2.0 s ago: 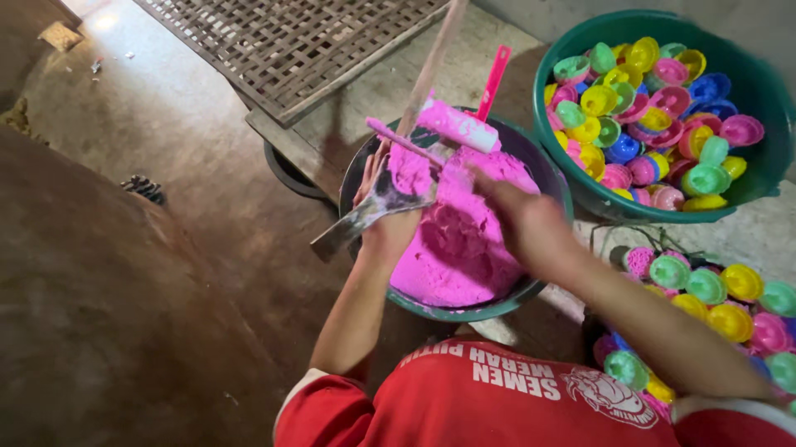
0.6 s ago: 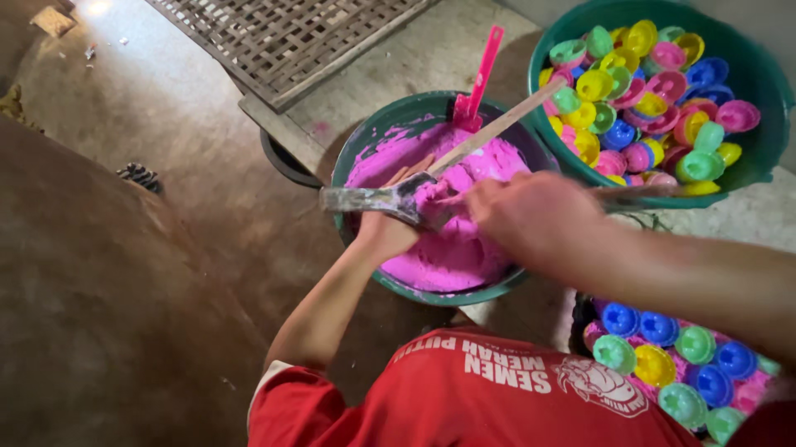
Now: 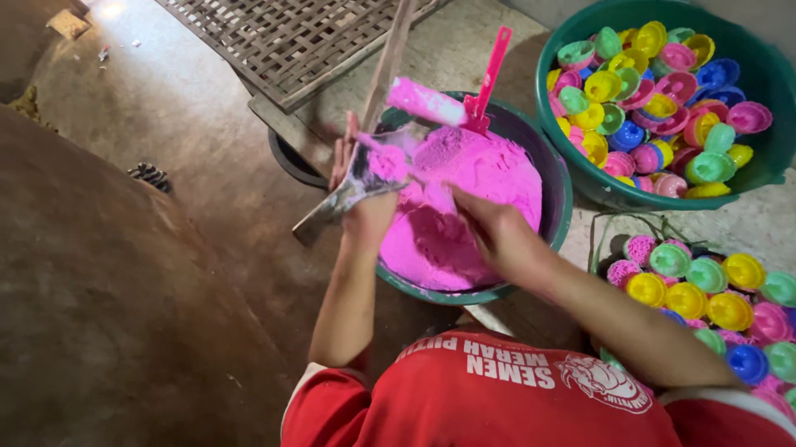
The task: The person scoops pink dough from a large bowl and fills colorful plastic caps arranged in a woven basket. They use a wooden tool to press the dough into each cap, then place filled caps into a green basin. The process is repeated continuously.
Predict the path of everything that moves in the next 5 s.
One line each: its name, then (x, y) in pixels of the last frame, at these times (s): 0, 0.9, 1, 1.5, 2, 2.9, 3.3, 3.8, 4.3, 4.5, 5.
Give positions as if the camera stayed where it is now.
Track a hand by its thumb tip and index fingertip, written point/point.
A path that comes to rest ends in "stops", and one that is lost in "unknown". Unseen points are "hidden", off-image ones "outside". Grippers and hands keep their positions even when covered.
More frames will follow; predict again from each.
wooden dough press with brass nozzle: (381, 155) (518, 193) (580, 234) outside outside (789, 446) (793, 424) (786, 416) (783, 409) (776, 401) (783, 405)
wooden dough spatula: (443, 190) (542, 244) (552, 250) stops
left hand: (397, 165)/(372, 134) (487, 252)/(490, 243) (526, 291)/(542, 270) outside/(749, 423) outside (730, 301)/(778, 314) (718, 281)/(757, 304) (710, 276)/(747, 297) (715, 267)/(746, 291) (715, 259)/(745, 287) (685, 274)/(700, 280)
right hand: (467, 220)/(449, 187) (631, 187)/(610, 104) (694, 206)/(614, 140) outside outside outside outside outside outside outside outside

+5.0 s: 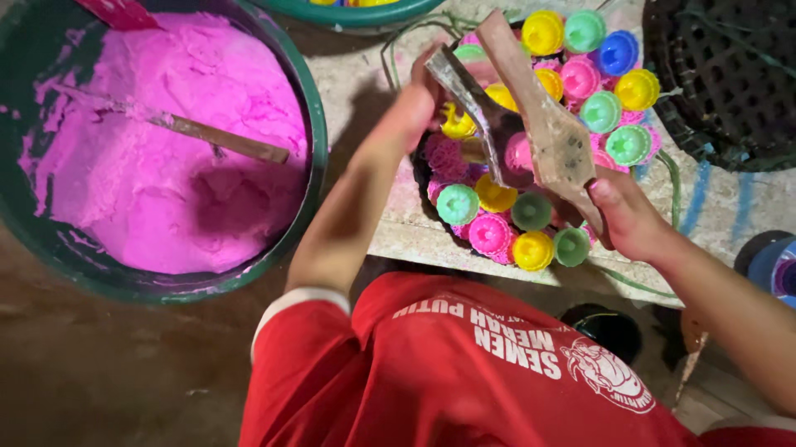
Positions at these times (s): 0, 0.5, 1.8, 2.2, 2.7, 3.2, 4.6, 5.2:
wooden dough press with brass nozzle: (540, 143) (575, 123) (542, 124) (549, 113) (562, 110) (572, 89) (595, 104) (599, 112)
left hand: (435, 43)/(459, 39) (440, 167)/(444, 131) (454, 13)/(468, 32) outside/(483, 14) outside/(492, 4) (481, 50)/(510, 80) outside/(554, 22) outside/(567, 21)
right hand: (601, 180)/(554, 190) (636, 167)/(572, 182) (581, 148)/(576, 191) (583, 141)/(577, 176) (600, 130)/(591, 174) (614, 127)/(585, 141) (633, 134)/(617, 158) (631, 140)/(616, 160)

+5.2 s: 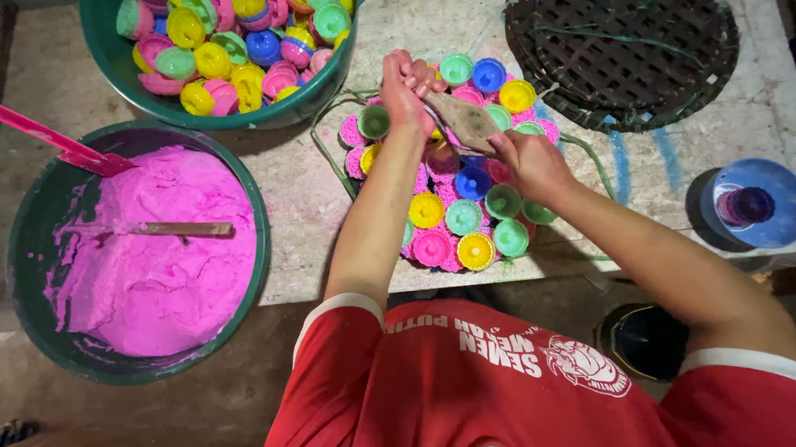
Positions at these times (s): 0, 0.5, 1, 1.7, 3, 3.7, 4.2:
wooden dough press with brass nozzle: (463, 124) (475, 128) (511, 93) (540, 180) (71, 444) (164, 318) (174, 311)
left hand: (403, 54)/(405, 72) (424, 90)/(428, 94) (415, 163)/(433, 121) (531, 265)/(560, 210) outside/(54, 425) (172, 381)/(168, 344) (178, 374)/(178, 339)
right hand: (494, 136)/(504, 154) (515, 142)/(516, 168) (539, 121)/(518, 146) (568, 191)/(537, 267) (211, 376)/(204, 353) (104, 369)/(43, 393) (124, 278)/(110, 292)

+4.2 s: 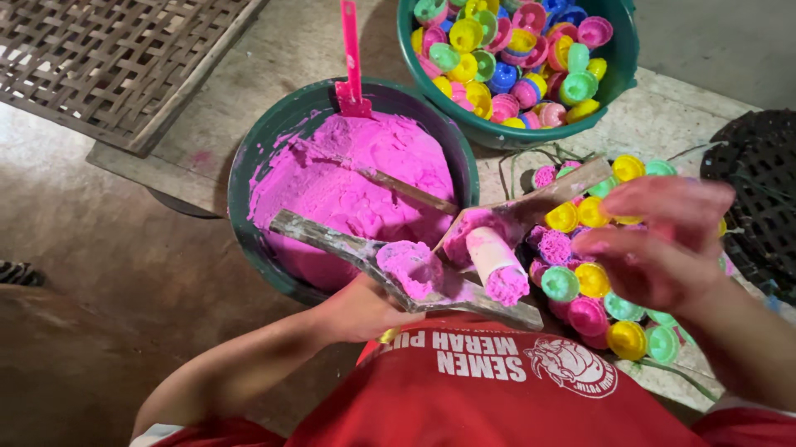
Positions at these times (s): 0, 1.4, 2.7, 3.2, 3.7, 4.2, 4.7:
wooden dough press with brass nozzle: (448, 261) (334, 266) (191, 261) (212, 227) (233, 189) (324, 176) (327, 178)
wooden dough spatula: (392, 184) (392, 184) (365, 175) (347, 204) (425, 191) (461, 173) (475, 178)
left hand: (426, 315)/(434, 285) (323, 262)/(290, 238) (246, 246)/(212, 238) (266, 225)/(245, 217) (245, 193)/(215, 182) (347, 194)/(330, 155) (327, 198)/(305, 151)
right hand: (575, 229)/(580, 236) (484, 196)/(484, 190) (398, 186)/(376, 169) (389, 223)/(327, 203) (459, 198)/(433, 190) (393, 182)/(373, 169) (400, 199)/(373, 180)

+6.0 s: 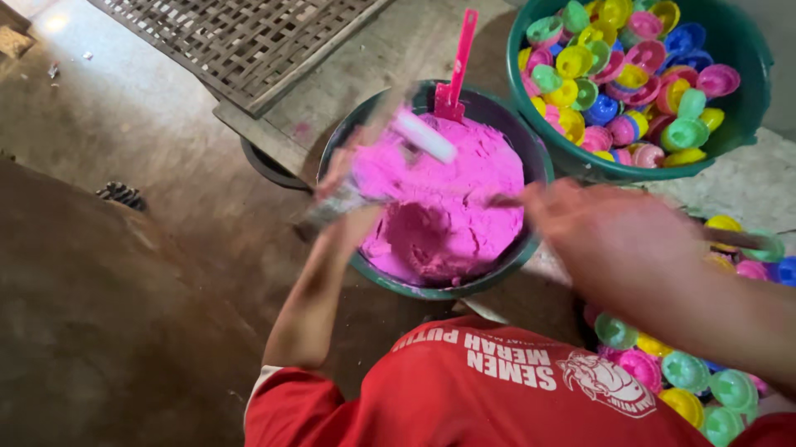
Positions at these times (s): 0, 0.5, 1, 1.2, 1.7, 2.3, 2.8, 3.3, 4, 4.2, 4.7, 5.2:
wooden dough press with brass nozzle: (373, 161) (359, 131) (379, 135) (371, 128) (621, 265) outside outside outside outside outside outside outside
wooden dough spatula: (547, 206) (469, 214) (470, 214) (462, 183) (487, 201) stops
left hand: (391, 178)/(379, 147) (383, 147)/(353, 107) (392, 144)/(370, 93) (383, 135)/(334, 89) (553, 324)/(576, 301) (794, 423)/outside outside outside outside (768, 251)/(778, 280) (751, 336)/(749, 316) outside
right hand: (565, 241)/(533, 201) (490, 227)/(476, 198) (484, 222)/(470, 191) (502, 208)/(486, 181) (780, 242)/(681, 171) outside outside outside outside outside outside outside

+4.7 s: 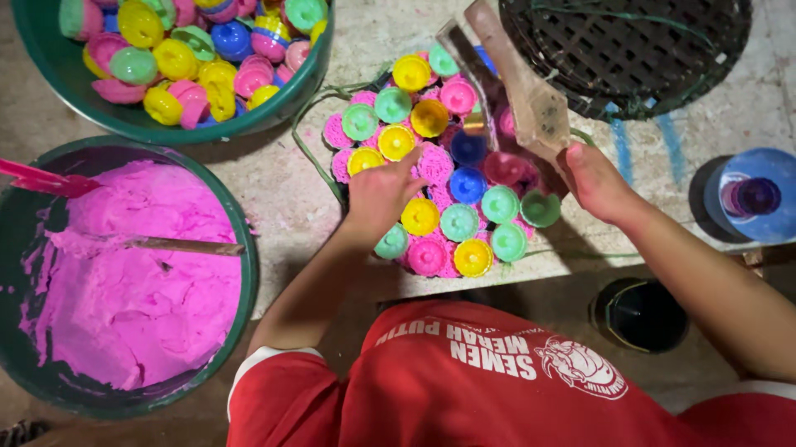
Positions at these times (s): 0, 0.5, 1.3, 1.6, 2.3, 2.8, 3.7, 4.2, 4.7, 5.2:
wooden dough press with brass nozzle: (525, 114) (512, 140) (495, 144) (500, 132) (506, 126) (533, 109) (622, 156) (625, 157) (628, 165) (622, 162)
left hand: (420, 171)/(421, 146) (400, 62)/(434, 81) (398, 69)/(423, 89) (405, 52)/(427, 75) (414, 42)/(438, 63) (457, 155)/(452, 122) (452, 193)/(447, 187) (462, 193)/(456, 192) (460, 197)/(448, 188) (469, 193)/(455, 196)
right hand: (575, 148)/(536, 155) (560, 148)/(567, 202) (536, 154)/(546, 194) (534, 147)/(541, 178) (548, 140)/(549, 171) (569, 131)/(558, 164) (660, 204)/(594, 202) (657, 207)/(596, 200) (659, 211)/(599, 203) (653, 208)/(594, 201)

